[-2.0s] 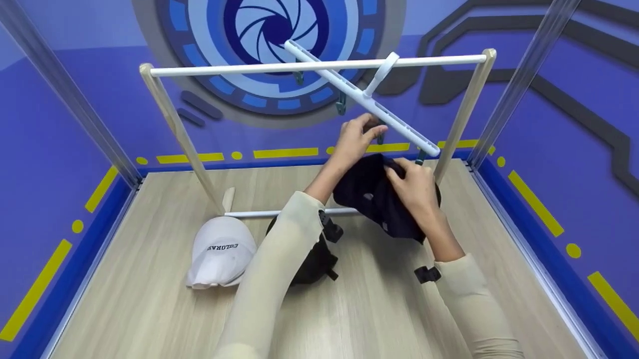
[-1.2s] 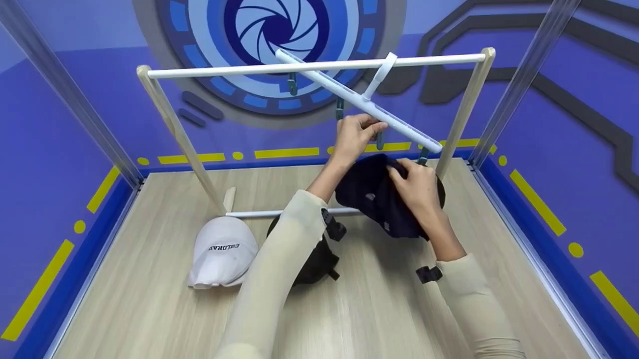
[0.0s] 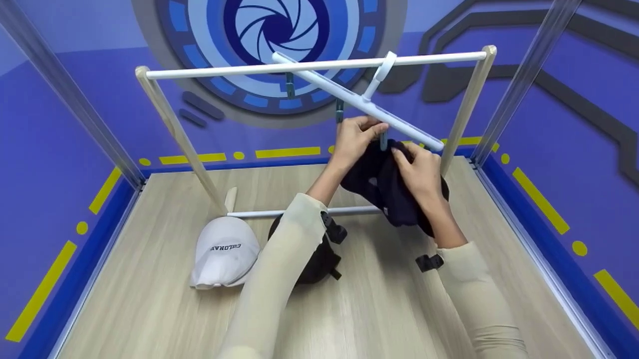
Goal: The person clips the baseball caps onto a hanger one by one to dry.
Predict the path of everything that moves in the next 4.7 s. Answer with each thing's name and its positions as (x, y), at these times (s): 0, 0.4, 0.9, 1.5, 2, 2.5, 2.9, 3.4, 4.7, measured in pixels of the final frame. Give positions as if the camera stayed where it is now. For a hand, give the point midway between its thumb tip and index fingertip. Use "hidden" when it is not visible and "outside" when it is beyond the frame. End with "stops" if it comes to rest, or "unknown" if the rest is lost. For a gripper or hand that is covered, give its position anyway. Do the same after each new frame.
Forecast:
dark brown baseball cap: (316, 261) (316, 261) (316, 261) (316, 261) (316, 261) (316, 261) (316, 261) (316, 261) (298, 251)
left hand: (390, 129) (391, 131) (389, 132) (385, 132) (379, 138) (373, 156) (363, 181) (342, 212) (303, 272)
right hand: (397, 152) (398, 153) (398, 155) (399, 162) (402, 171) (382, 189) (367, 206) (352, 224) (318, 270)

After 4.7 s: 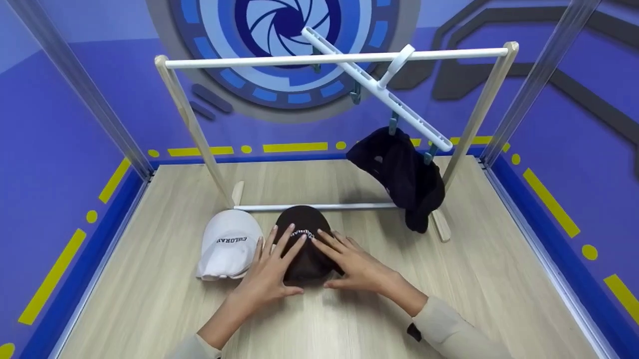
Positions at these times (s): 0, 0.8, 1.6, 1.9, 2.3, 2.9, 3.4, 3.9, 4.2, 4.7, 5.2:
left hand: (308, 266) (296, 266) (294, 266) (295, 263) (296, 261) (297, 260) (297, 259) (298, 257) (300, 255) (306, 249) (308, 248)
right hand: (323, 265) (318, 265) (319, 259) (319, 256) (319, 254) (321, 256) (321, 255) (321, 252) (321, 250) (326, 245) (326, 241)

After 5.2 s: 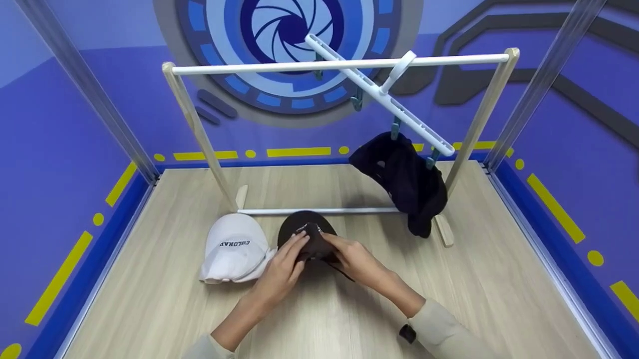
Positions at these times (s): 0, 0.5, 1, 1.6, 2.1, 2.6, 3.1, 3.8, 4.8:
dark brown baseball cap: (309, 238) (308, 233) (311, 237) (325, 234) (327, 239) (328, 240) (329, 239) (330, 238) (334, 226)
left hand: (310, 252) (312, 251) (317, 249) (317, 239) (318, 233) (319, 224) (321, 224) (317, 218) (323, 201)
right hand: (329, 245) (331, 240) (331, 238) (339, 222) (342, 222) (340, 223) (341, 221) (342, 218) (349, 207)

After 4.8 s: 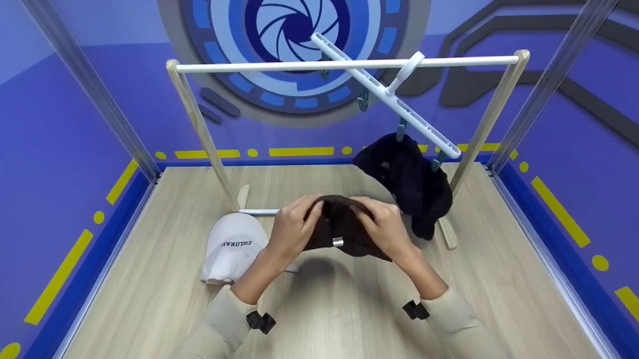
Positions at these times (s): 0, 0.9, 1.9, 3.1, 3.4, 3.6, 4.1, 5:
dark brown baseball cap: (338, 227) (346, 218) (349, 210) (352, 198) (354, 195) (354, 192) (356, 187) (355, 180)
left hand: (328, 203) (334, 194) (339, 185) (342, 168) (345, 162) (347, 157) (350, 150) (354, 139)
right hand: (353, 208) (360, 198) (364, 189) (367, 174) (369, 172) (370, 168) (374, 161) (382, 152)

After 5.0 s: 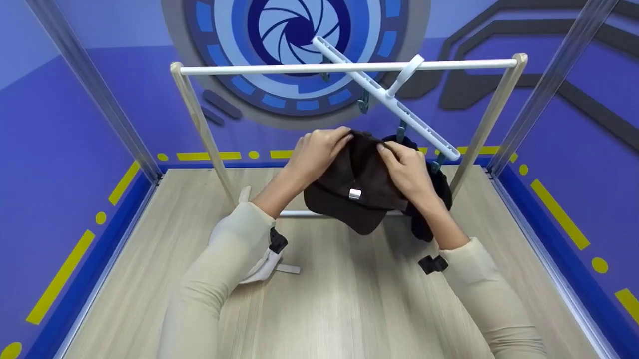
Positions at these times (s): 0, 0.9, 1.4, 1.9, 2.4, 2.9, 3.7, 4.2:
dark brown baseball cap: (355, 182) (356, 175) (354, 173) (353, 169) (355, 169) (354, 171) (358, 187) (362, 192)
light blue clip hanger: (387, 99) (387, 99) (387, 99) (387, 99) (387, 99) (388, 98) (385, 109) (385, 113)
left hand: (355, 141) (357, 134) (356, 134) (361, 128) (361, 108) (364, 98) (368, 118) (368, 125)
right hand: (382, 154) (385, 148) (385, 148) (388, 143) (391, 144) (390, 147) (394, 163) (397, 165)

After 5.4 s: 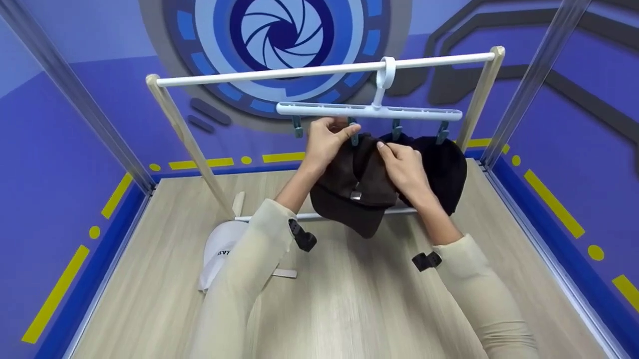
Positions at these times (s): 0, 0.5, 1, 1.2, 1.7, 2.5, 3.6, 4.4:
left hand: (358, 130) (358, 131) (354, 130) (351, 131) (338, 144) (315, 184) (290, 239) (270, 255)
right hand: (387, 156) (383, 160) (376, 161) (376, 163) (383, 164) (360, 192) (332, 229) (308, 250)

